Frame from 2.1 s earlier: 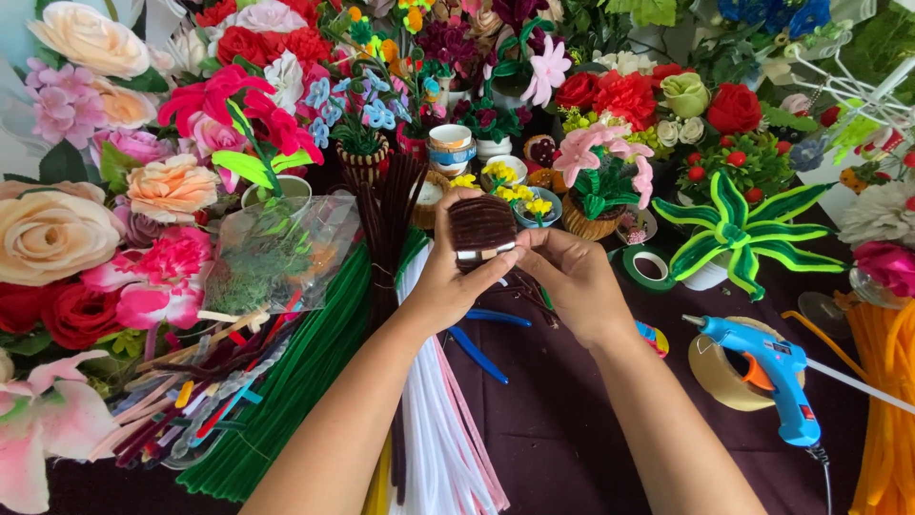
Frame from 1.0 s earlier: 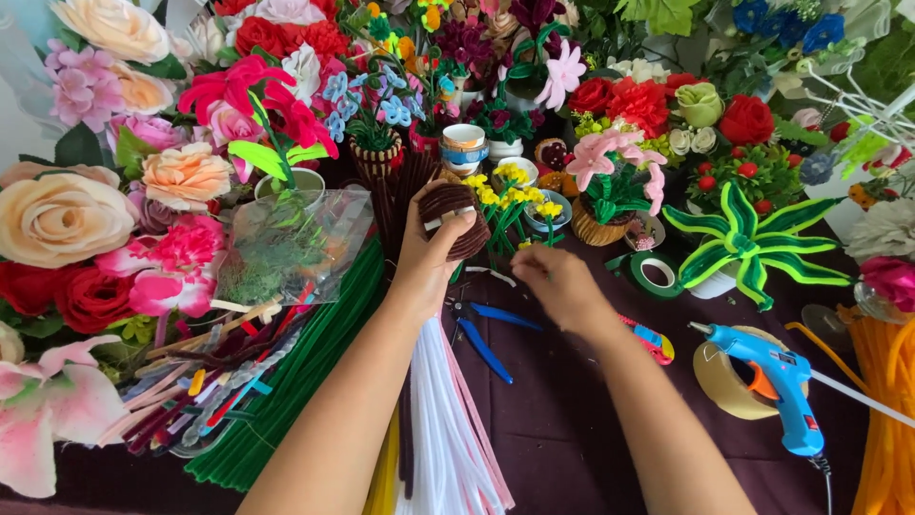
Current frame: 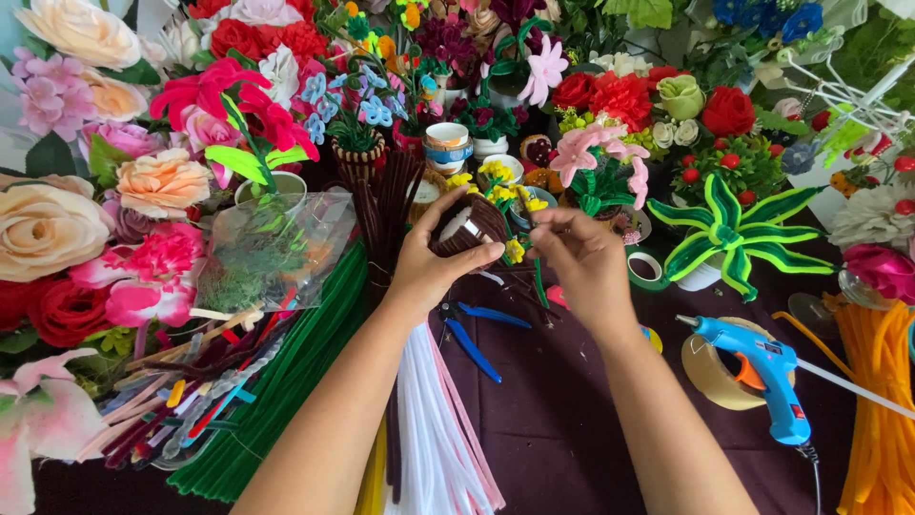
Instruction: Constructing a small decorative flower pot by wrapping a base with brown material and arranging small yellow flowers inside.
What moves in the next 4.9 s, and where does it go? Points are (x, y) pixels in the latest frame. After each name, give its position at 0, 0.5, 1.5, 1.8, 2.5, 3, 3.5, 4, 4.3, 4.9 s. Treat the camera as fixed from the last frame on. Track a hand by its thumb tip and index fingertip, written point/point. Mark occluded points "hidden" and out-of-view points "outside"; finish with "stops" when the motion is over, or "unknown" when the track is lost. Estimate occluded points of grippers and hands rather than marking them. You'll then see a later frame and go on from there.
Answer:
small brown pipe-cleaner-wrapped pot: (469, 229) (467, 227) (470, 239) (470, 242) (472, 262) (475, 274) (485, 267) (489, 274) (490, 280) (488, 268)
short brown pipe cleaner: (532, 255) (511, 256) (513, 282) (512, 281) (501, 270) (503, 258) (505, 245) (504, 249) hidden hidden
left hand: (508, 256)/(471, 188) (508, 249)/(474, 188) (489, 233)/(477, 205) (492, 231)/(483, 214) (496, 239)/(490, 244) (500, 240)/(493, 263) (515, 271)/(498, 228) (516, 286)/(507, 239) (517, 293)/(509, 243) (507, 299)/(504, 237)
right hand: (532, 234)/(532, 219) (499, 247)/(494, 241) (501, 259)/(497, 252) (501, 257)/(495, 249) (500, 260)/(498, 262) (500, 265)/(498, 276) (518, 251)/(508, 243) (515, 257)/(506, 250) (513, 270)/(504, 258) (509, 284)/(504, 266)

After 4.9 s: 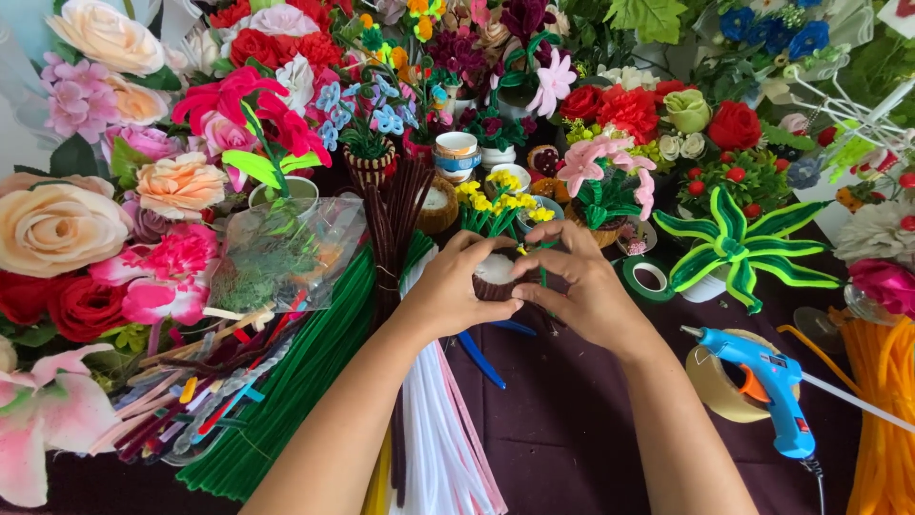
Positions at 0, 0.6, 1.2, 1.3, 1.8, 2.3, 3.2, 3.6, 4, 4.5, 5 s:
small brown pipe-cleaner-wrapped pot: (496, 275) (484, 246) (426, 218) (429, 219) (435, 222) (432, 222) (434, 220) (448, 222) (452, 221) (452, 222) (467, 236)
long brown pipe cleaner: hidden hidden hidden hidden hidden hidden (522, 236) (532, 268) (519, 283) (510, 283) (521, 336)
left hand: (515, 306)/(513, 244) (494, 274)/(507, 207) (446, 222)/(434, 178) (446, 226)/(435, 181) (447, 229)/(436, 185) (442, 229)/(429, 183) (447, 216)/(437, 181) (476, 237)/(450, 179) (485, 245)/(457, 183) (476, 233)/(456, 179) (495, 266)/(477, 196)
right hand: (517, 291)/(512, 273) (507, 273)/(505, 249) (407, 384)/(386, 375) (407, 380)/(393, 375) (397, 395)/(393, 395) (375, 431)/(375, 433) (509, 232)/(504, 229) (500, 237)/(498, 229) (495, 248)/(486, 240) (476, 253)/(473, 246) (490, 232)/(473, 231)

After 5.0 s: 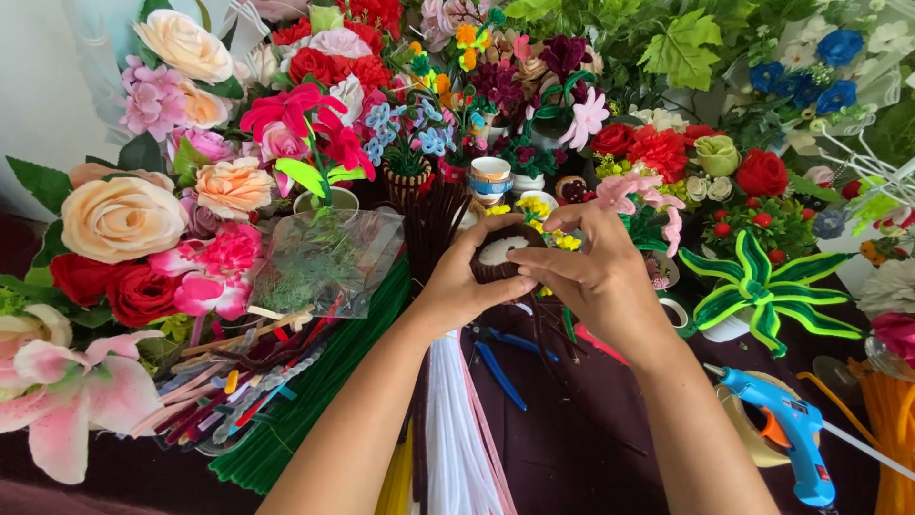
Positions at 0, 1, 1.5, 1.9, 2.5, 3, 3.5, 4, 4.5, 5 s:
small brown pipe-cleaner-wrapped pot: (506, 257) (508, 262) (506, 259) (502, 258) (484, 235) (497, 244) (507, 260) (496, 264) (474, 248) (461, 239)
blue-handled cutting pliers: (502, 355) (502, 355) (502, 355) (502, 355) (502, 355) (502, 355) (502, 355) (502, 355) (487, 347) (516, 309)
long brown pipe cleaner: (555, 358) (560, 373) (563, 372) (566, 377) (524, 278) (533, 280) (551, 287) (558, 273) (610, 261) (587, 236)
left hand: (530, 288)/(517, 220) (533, 301)/(522, 222) (530, 299)/(521, 218) (524, 294)/(519, 216) (516, 257)/(489, 197) (500, 235)/(495, 206) (512, 254)/(516, 220) (506, 257)/(509, 247) (475, 229)/(482, 236) (470, 231)/(465, 209)
right hand: (531, 255)/(516, 253) (524, 286)/(521, 269) (526, 284)/(523, 278) (525, 281)/(521, 271) (516, 276)/(520, 264) (529, 276)/(520, 267) (539, 279)/(528, 269) (538, 275)/(535, 268) (491, 378)/(508, 333) (513, 307)/(496, 301)

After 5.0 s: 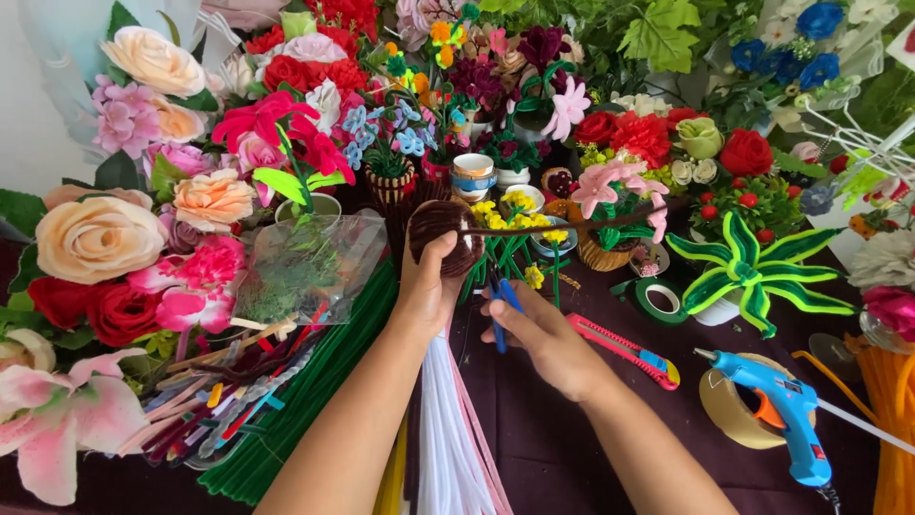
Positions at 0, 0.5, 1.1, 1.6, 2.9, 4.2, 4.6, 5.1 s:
small brown pipe-cleaner-wrapped pot: (443, 237) (463, 245) (465, 245) (448, 237) (493, 259) (499, 260) stops
blue-handled cutting pliers: (500, 305) (503, 302) (505, 308) (507, 294) (489, 354) stops
long brown pipe cleaner: (569, 227) (591, 255) (576, 246) hidden hidden hidden hidden hidden
left hand: (450, 229)/(447, 207) (482, 248)/(459, 208) (487, 250)/(461, 208) (469, 238)/(443, 201) (511, 275)/(497, 225) (530, 281)/(500, 225) (527, 282)/(502, 225) (504, 257)/(509, 215)
right hand: (497, 303)/(482, 297) (500, 292)/(483, 296) (502, 291)/(480, 312) (489, 298)/(504, 286) (524, 279)/(519, 279) (517, 279)/(513, 275) (516, 276)/(506, 278) (519, 276)/(518, 280)

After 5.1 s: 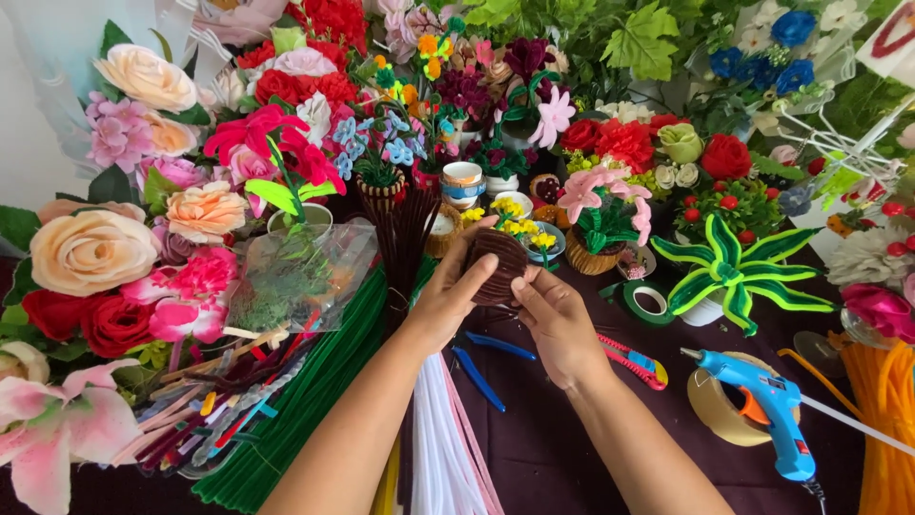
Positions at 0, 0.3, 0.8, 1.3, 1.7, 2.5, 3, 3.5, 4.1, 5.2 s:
small brown pipe-cleaner-wrapped pot: (493, 266) (484, 257) (490, 276) (497, 278) (495, 285) (496, 281) (492, 278) (500, 284) stops
left hand: (492, 261)/(498, 221) (466, 241)/(479, 224) (474, 249)/(495, 243) (478, 243)/(500, 246) (488, 257)/(495, 244) (465, 238)/(494, 244) (462, 233)/(496, 245) (489, 249)/(497, 248) stops
right hand: (509, 280)/(508, 284) (528, 272)/(522, 266) (493, 302)/(508, 245) (490, 306)/(516, 242) (490, 314)/(508, 255) (488, 315)/(507, 256) (489, 313)/(510, 257) (495, 298)/(510, 256) stops

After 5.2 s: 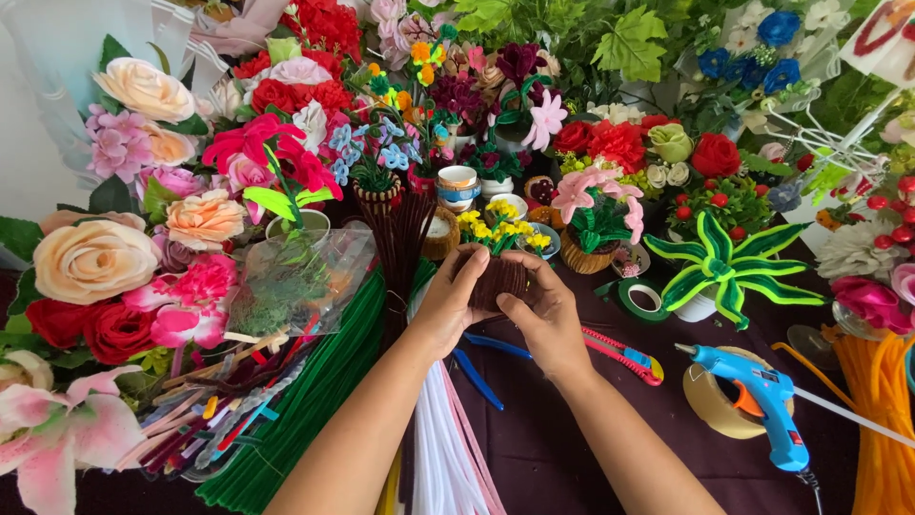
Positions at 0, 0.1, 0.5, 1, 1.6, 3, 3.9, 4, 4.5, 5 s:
small brown pipe-cleaner-wrapped pot: (497, 282) (499, 282) (501, 282) (490, 275) (493, 278) (487, 283) (502, 279) (504, 280) (503, 279) (522, 274)
left hand: (488, 246)/(490, 251) (492, 249)/(491, 252) (498, 251)/(493, 252) (460, 233)/(477, 237) (465, 241)/(488, 242) (455, 238)/(492, 251) (502, 275)/(496, 249) (504, 278)/(498, 254) (506, 269)/(504, 245) (505, 259)/(499, 236)
right hand: (496, 298)/(504, 258) (498, 296)/(504, 258) (497, 295)/(506, 259) (487, 304)/(511, 249) (483, 310)/(506, 251) (477, 316)/(509, 243) (521, 277)/(520, 240) (524, 279)/(522, 244) (521, 276)/(521, 239) (533, 267)/(534, 238)

